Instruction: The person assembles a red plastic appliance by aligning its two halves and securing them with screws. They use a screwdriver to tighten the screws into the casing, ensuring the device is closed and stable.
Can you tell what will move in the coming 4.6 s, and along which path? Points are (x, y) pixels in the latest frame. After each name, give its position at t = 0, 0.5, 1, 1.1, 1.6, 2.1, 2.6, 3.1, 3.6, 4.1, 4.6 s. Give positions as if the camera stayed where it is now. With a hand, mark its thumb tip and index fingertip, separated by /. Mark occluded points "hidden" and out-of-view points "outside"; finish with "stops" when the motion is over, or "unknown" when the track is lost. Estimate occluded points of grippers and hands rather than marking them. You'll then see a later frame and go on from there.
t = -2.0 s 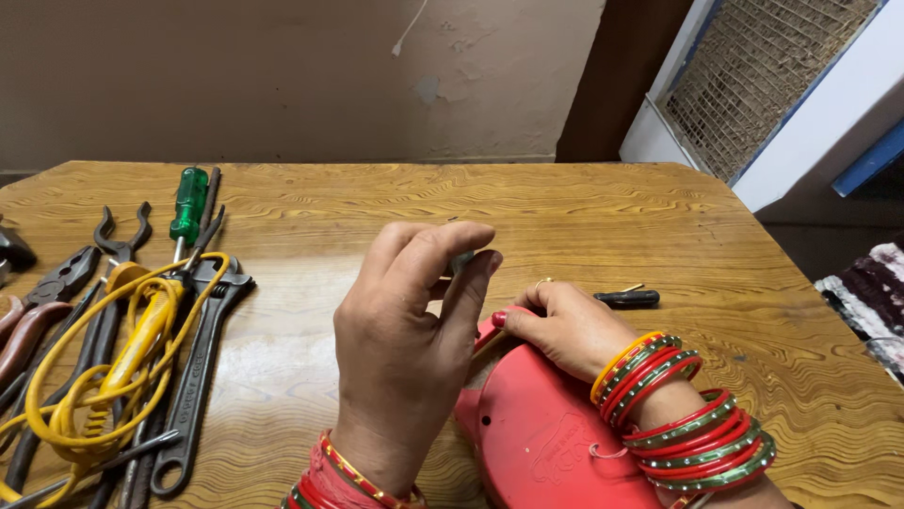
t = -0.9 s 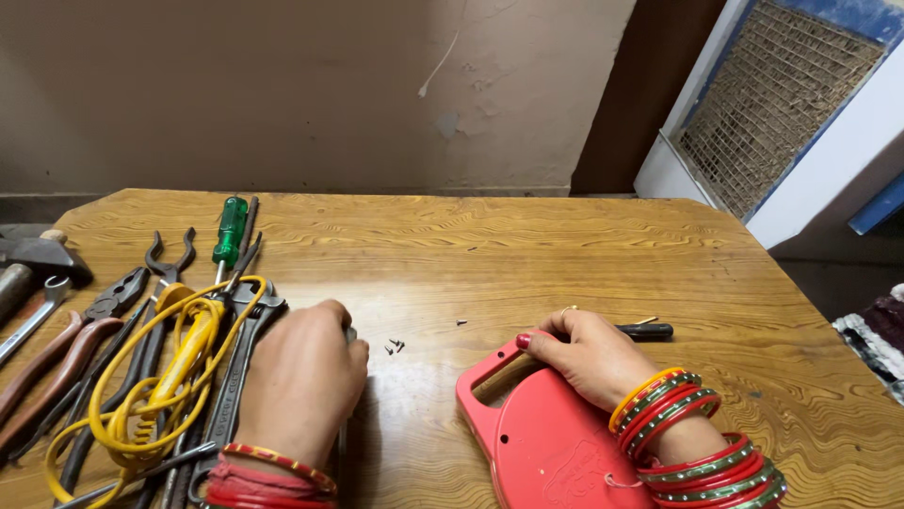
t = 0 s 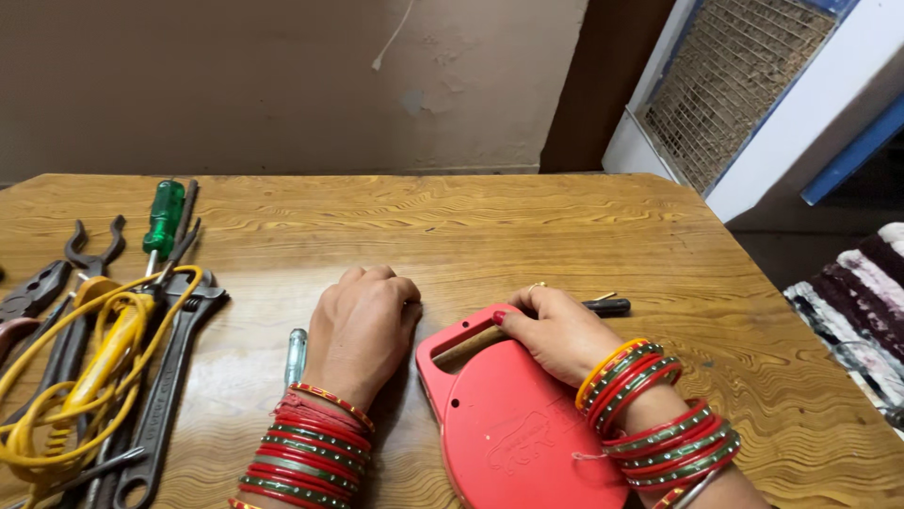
red plastic cord reel: (523, 421) (517, 417) (520, 420) (521, 420) (495, 412) (468, 390) (462, 371) (463, 383) (465, 392) (481, 396) (490, 398)
small dark screw: hidden hidden (402, 315) (404, 315) (409, 311) hidden hidden hidden (420, 284) (471, 318) hidden
left hand: (414, 308)/(410, 302) (382, 292)/(381, 290) (400, 315)/(395, 306) (404, 314)/(399, 305) (405, 308)/(403, 297) (381, 299)/(385, 293) (360, 278)/(374, 271) (377, 267)/(374, 242) (410, 290)/(414, 263) (454, 328)/(458, 312) (448, 336)/(468, 314)
right hand: (502, 314)/(502, 318) (517, 318)/(517, 333) (510, 306)/(518, 309) (497, 307)/(499, 300) (505, 309)/(506, 324) (521, 275)/(524, 294) (545, 250)/(509, 263) (512, 279)/(496, 297) (510, 293)/(494, 306) stops

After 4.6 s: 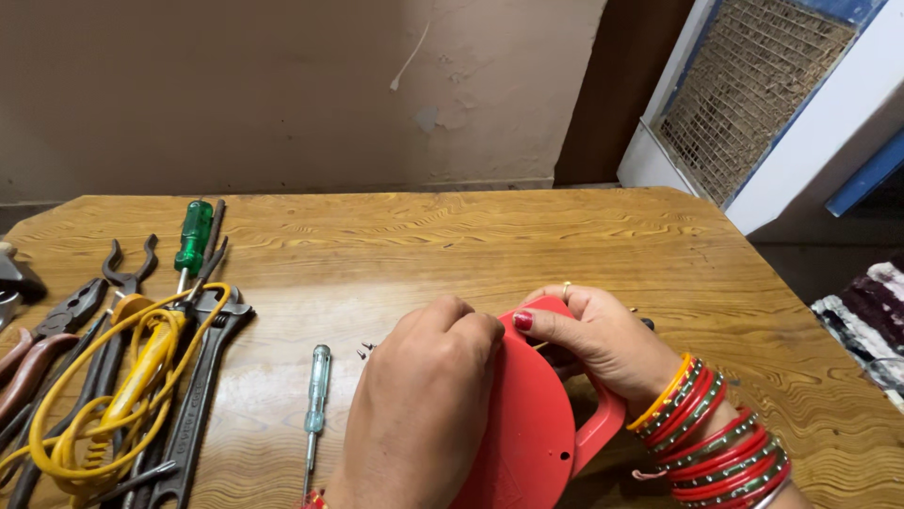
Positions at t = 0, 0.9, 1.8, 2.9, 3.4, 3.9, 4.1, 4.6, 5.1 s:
small dark screw: (360, 355) hidden hidden hidden hidden (403, 372) (411, 386) hidden hidden
left hand: (470, 354)/(491, 332) (495, 342)/(492, 331) (471, 322)/(455, 293) (356, 353)/(347, 343) (345, 341)/(346, 347) (403, 355)/(402, 353) (407, 373)/(408, 362) (407, 378)/(407, 360) (411, 386)/(414, 368)
right hand: (530, 314)/(515, 326) (527, 312)/(514, 322) (528, 310)/(511, 321) (526, 323)/(519, 318) (524, 325)/(518, 324) (522, 310)/(523, 296) (462, 370)/(461, 322) (430, 437)/(443, 323) (428, 439)/(440, 323)

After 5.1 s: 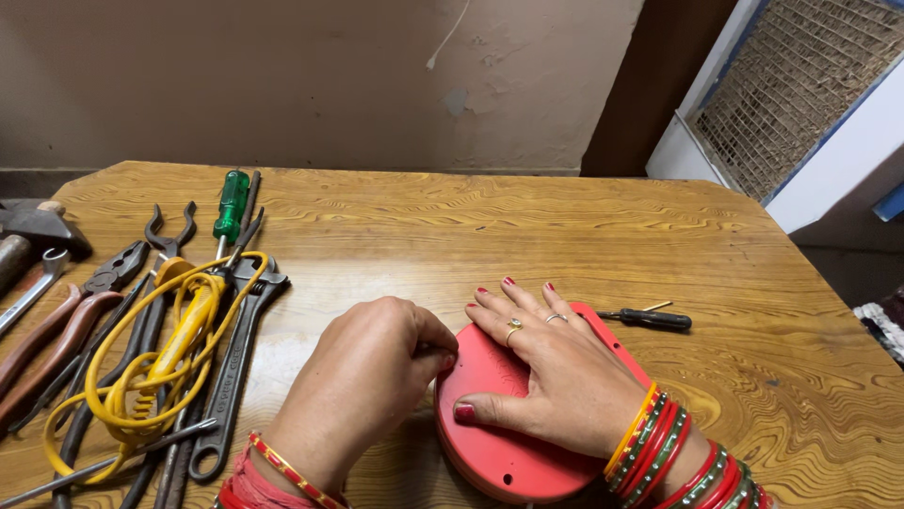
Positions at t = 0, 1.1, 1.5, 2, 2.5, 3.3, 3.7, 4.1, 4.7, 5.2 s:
left hand: (446, 361)/(448, 344) (395, 320)/(400, 311) (395, 309)/(392, 308) (434, 286)/(432, 276) (463, 307)/(461, 293) (464, 418)/(456, 405) (452, 422)/(451, 411) (451, 426)/(461, 419) (449, 421)/(437, 405) (449, 395)/(438, 373)
right hand: (460, 412)/(474, 304) (464, 354)/(520, 290) (471, 352)/(518, 290) (464, 386)/(490, 298) (464, 375)/(496, 291) (472, 363)/(497, 289) (473, 366)/(498, 290) (476, 360)/(499, 291) (477, 361)/(500, 293) (474, 351)/(505, 282)

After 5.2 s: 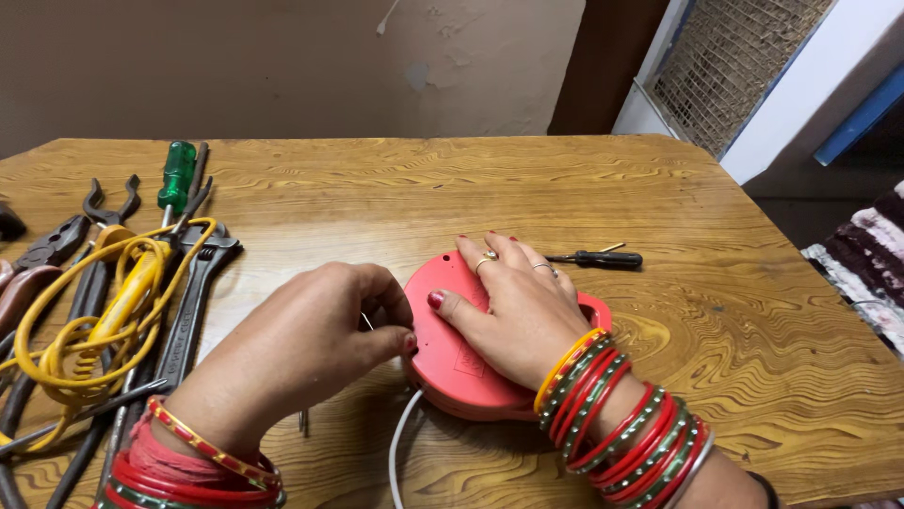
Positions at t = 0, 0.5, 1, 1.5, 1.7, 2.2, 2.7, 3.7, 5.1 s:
red plastic cord reel: (500, 334) (486, 334) (495, 337) (490, 340) (488, 337) (481, 350) (477, 350) (480, 346) (487, 352)
clear tester screwdriver: (305, 368) (305, 368) (305, 368) (305, 368) (305, 368) (305, 368) (305, 368) (305, 368) (318, 266)
left hand: (411, 341)/(400, 323) (332, 310)/(311, 306) (356, 267)/(348, 278) (359, 279)/(359, 284) (372, 270)/(369, 267) (446, 328)/(447, 325) (491, 398)/(506, 390) (481, 397)/(485, 382) (314, 256)/(297, 192)
right hand: (438, 301)/(468, 235) (478, 299)/(494, 237) (489, 305)/(505, 240) (500, 344)/(496, 257) (491, 339)/(491, 256) (474, 343)/(495, 248) (472, 337)/(492, 246) (470, 337)/(490, 242) (436, 390)/(442, 257)

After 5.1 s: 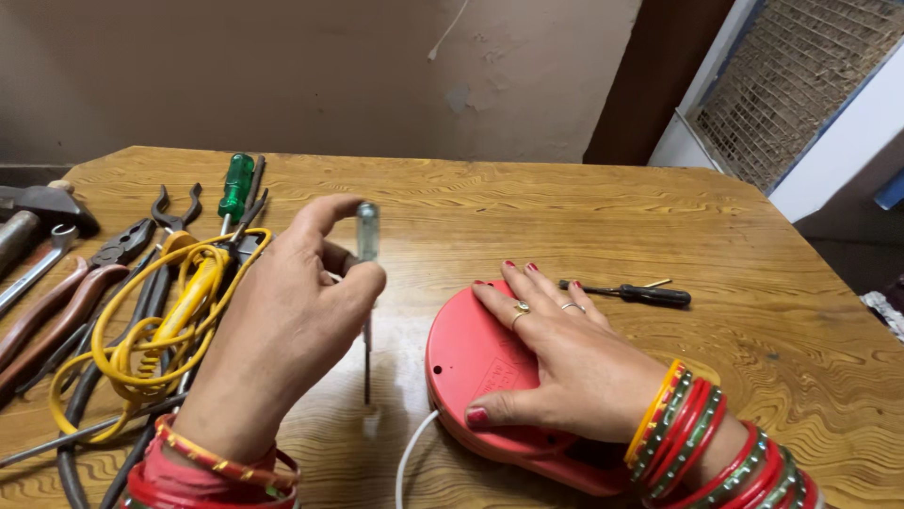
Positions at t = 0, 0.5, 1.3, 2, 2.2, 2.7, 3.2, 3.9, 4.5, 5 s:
clear tester screwdriver: (367, 283) (384, 255) (414, 280) (422, 294) stops
left hand: (364, 273)/(349, 208) (392, 263)/(372, 157) (422, 284)/(422, 188) (460, 266)/(450, 208) (452, 263)/(452, 206) (448, 266)/(460, 212) (462, 255)/(447, 207) (438, 252)/(434, 189) (436, 248)/(432, 185) (440, 245)/(436, 209)

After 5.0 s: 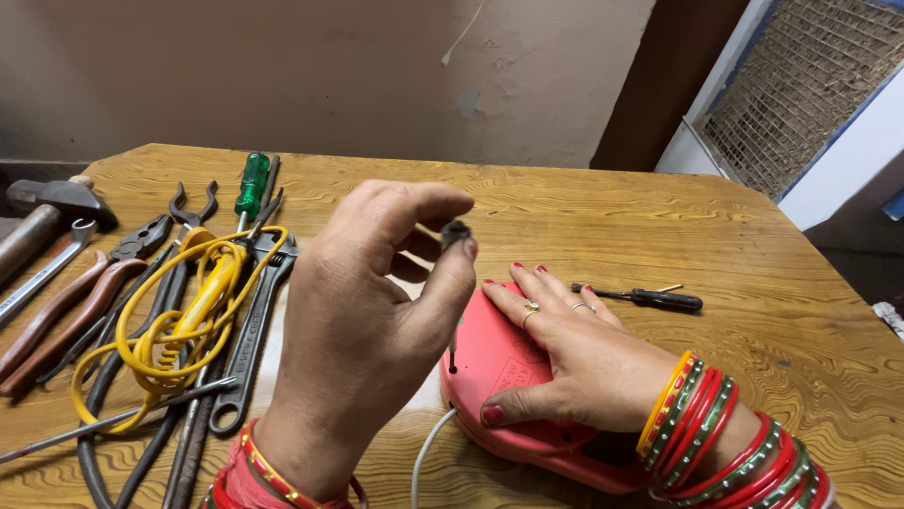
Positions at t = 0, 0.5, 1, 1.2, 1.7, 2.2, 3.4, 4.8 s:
clear tester screwdriver: (455, 288) (455, 294) (456, 301) (459, 298) (454, 297) (459, 299) (474, 309) (411, 255)
left hand: (466, 244)/(463, 209) (486, 251)/(464, 222) (484, 256)/(484, 231) (487, 274)/(496, 232) (484, 268)/(489, 224) (465, 270)/(493, 234) (497, 291)/(504, 260) (397, 192)/(372, 162)

